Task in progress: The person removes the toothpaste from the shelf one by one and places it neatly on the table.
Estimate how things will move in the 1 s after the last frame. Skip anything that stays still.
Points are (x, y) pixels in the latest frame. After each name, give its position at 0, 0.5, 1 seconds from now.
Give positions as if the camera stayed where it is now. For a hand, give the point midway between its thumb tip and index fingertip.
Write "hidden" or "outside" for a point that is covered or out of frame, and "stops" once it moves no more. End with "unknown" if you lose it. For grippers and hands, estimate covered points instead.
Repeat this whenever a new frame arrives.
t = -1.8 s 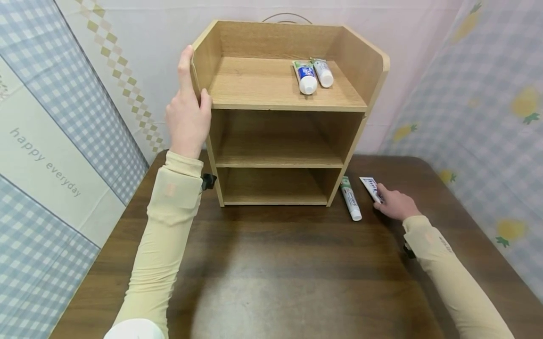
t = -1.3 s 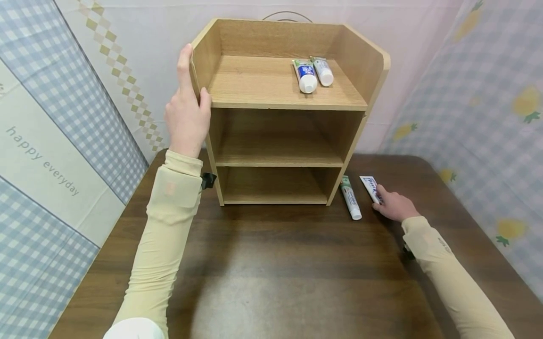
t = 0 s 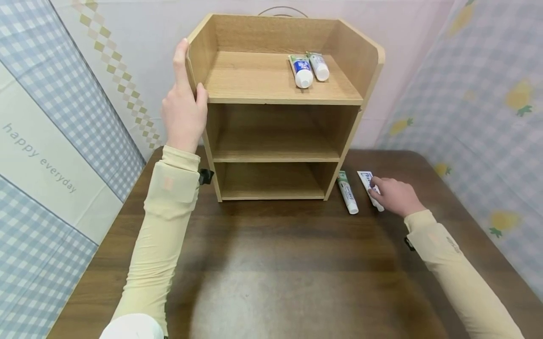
right hand: (373, 189) (359, 177) (330, 130)

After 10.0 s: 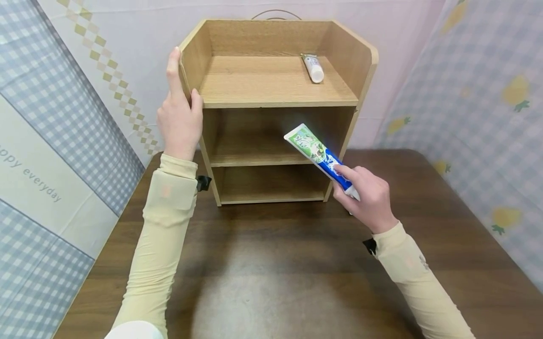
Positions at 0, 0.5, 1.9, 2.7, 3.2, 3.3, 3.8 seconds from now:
blue and green toothpaste tube: (322, 160) (333, 172) (357, 203) (374, 204) (383, 201) (387, 200) (401, 203)
right hand: (337, 176) (345, 188) (368, 214) (383, 211) (393, 208) (398, 208) (409, 207)

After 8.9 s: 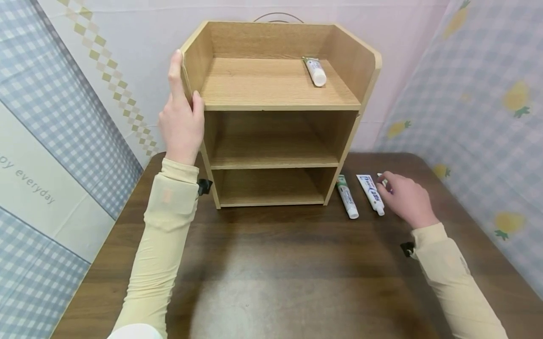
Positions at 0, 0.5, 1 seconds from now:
right hand: (381, 184) (365, 155) (345, 114)

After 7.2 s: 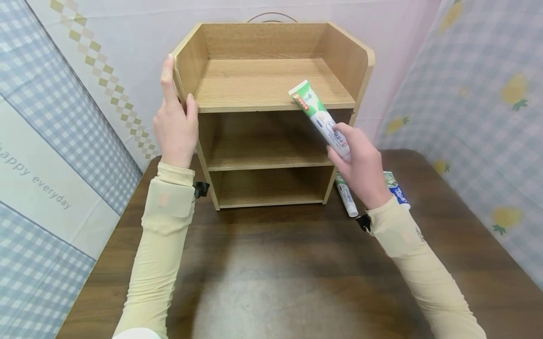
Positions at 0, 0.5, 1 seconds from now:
white toothpaste tube with green and red end: (322, 121) (324, 136) (335, 145)
right hand: (333, 137) (341, 149) (353, 157)

